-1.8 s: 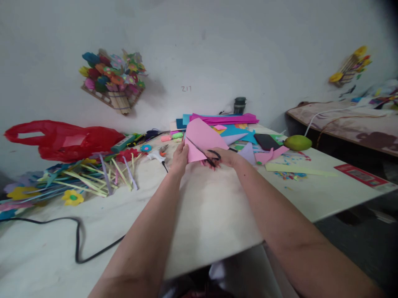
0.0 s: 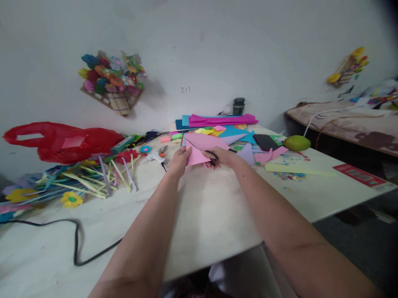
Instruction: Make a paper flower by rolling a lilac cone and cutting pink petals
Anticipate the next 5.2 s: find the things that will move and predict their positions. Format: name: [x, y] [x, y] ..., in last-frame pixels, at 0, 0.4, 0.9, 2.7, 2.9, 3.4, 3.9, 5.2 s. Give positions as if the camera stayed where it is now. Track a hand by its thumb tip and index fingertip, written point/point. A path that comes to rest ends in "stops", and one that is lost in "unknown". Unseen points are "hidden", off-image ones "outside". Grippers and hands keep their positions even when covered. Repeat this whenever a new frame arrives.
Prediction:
black-handled scissors: [205, 153] [204, 153] [205, 155] [198, 164] [196, 172] [200, 173] stops
folded pink paper piece: [195, 156] [194, 156] [196, 158] [175, 153] [176, 154] [181, 155] [185, 156] [184, 156]
left hand: [194, 146]/[192, 150] [193, 146]/[191, 150] [190, 147]/[188, 152] [160, 144]/[170, 147] [162, 146]/[172, 149] unknown
right hand: [199, 156]/[206, 163] [198, 156]/[208, 160] [199, 158]/[207, 162] [194, 171]/[197, 169] [198, 181]/[199, 175] [210, 169]/[213, 162] [220, 154]/[227, 156] [209, 163]/[207, 159]

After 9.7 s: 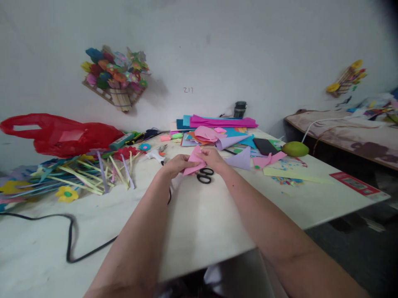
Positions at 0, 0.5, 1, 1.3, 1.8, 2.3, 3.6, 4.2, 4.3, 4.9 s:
black-handled scissors: [201, 175] [201, 175] [201, 175] [201, 175] [198, 172] [205, 159] [197, 160] stops
folded pink paper piece: [195, 161] [192, 158] [193, 157] [185, 152] [182, 151] stops
left hand: [202, 166]/[198, 166] [199, 159]/[198, 161] [199, 158]/[196, 161] [191, 151]/[189, 155] [186, 148]/[185, 152] [184, 148]/[184, 150] stops
right hand: [194, 153]/[204, 158] [197, 155]/[202, 161] [198, 155]/[203, 161] [201, 165]/[200, 162] [206, 175]/[201, 171] [208, 167]/[204, 163] [189, 159]/[195, 164] stops

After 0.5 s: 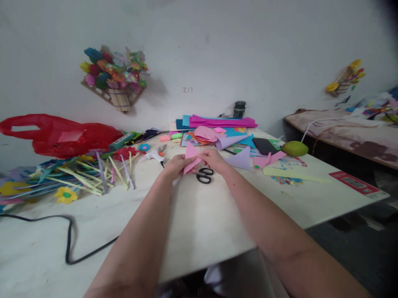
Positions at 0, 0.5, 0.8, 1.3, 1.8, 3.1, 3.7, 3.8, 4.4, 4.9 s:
black-handled scissors: [200, 174] [200, 174] [200, 174] [198, 172] [204, 159] [197, 160] stops
folded pink paper piece: [192, 158] [193, 157] [185, 152] [182, 151] stops
left hand: [199, 158]/[197, 161] [198, 158]/[196, 161] [190, 151]/[189, 155] [186, 148]/[184, 151] stops
right hand: [197, 155]/[202, 160] [198, 154]/[202, 160] [201, 165]/[200, 162] [206, 174]/[200, 171] [207, 167]/[204, 163] [189, 159]/[194, 164] stops

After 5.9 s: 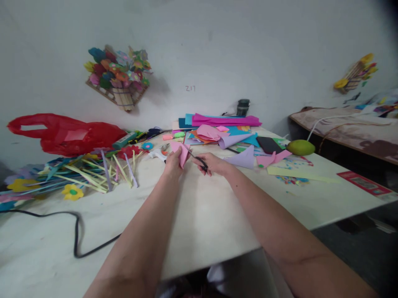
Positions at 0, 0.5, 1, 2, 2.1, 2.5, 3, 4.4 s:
black-handled scissors: [196, 159] [198, 159] [198, 159] [197, 159] [198, 158] [213, 155] [212, 165] [212, 165]
folded pink paper piece: [181, 152] [185, 153] [185, 154] [186, 155] [186, 155] [187, 154] [188, 157] [190, 158]
left hand: [182, 146]/[183, 146] [186, 147]/[187, 146] [183, 146]/[185, 145] [184, 147]/[184, 146] [183, 147]/[184, 146] [183, 148]/[185, 144] [184, 148]/[189, 146] [177, 143]/[196, 147]
right hand: [192, 162]/[196, 165] [191, 159]/[196, 163] [190, 159]/[196, 163] [188, 159]/[193, 162] [189, 157]/[193, 159] [212, 157]/[215, 154] [200, 155]/[199, 149] [197, 154]/[194, 155]

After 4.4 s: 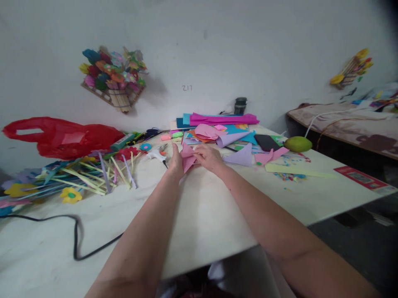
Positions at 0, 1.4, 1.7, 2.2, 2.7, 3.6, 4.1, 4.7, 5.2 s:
folded pink paper piece: [188, 157] [195, 154] [194, 154] [193, 153] [192, 150] [200, 145] [201, 143] [199, 140] [199, 140]
left hand: [174, 143]/[194, 146] [199, 149]/[198, 152] [198, 150]/[195, 151] [196, 148]/[194, 149] [197, 145]/[195, 147] [200, 149]/[200, 140] [204, 151]/[200, 140] [201, 150]/[197, 138] [201, 151]/[197, 138]
right hand: [195, 154]/[192, 155] [198, 146]/[204, 149] [199, 147]/[203, 149] [201, 145]/[202, 149] [205, 137]/[205, 145] [204, 138]/[201, 141] [206, 139]/[203, 141] [202, 146]/[197, 140] [204, 149]/[198, 141]

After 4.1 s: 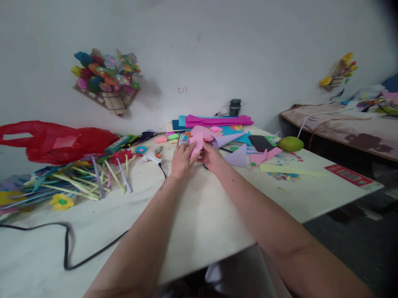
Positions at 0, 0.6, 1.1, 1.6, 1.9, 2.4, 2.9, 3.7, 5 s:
folded pink paper piece: [196, 145] [194, 142] [193, 142] [203, 144] [206, 145] [205, 145] [205, 146] [194, 155] [192, 154]
left hand: [199, 153]/[195, 142] [196, 152]/[192, 140] [196, 153]/[192, 140] [200, 155]/[200, 144] [201, 156]/[202, 146] [199, 153]/[202, 147] [201, 155]/[201, 147] [187, 146]/[191, 149] [178, 145]/[182, 146]
right hand: [201, 141]/[198, 143] [196, 148]/[192, 142] [198, 151]/[193, 143] [213, 136]/[206, 140] [213, 136]/[211, 139] [210, 139]/[211, 140] [203, 151]/[203, 148] [199, 152]/[201, 147] [200, 152]/[201, 150]

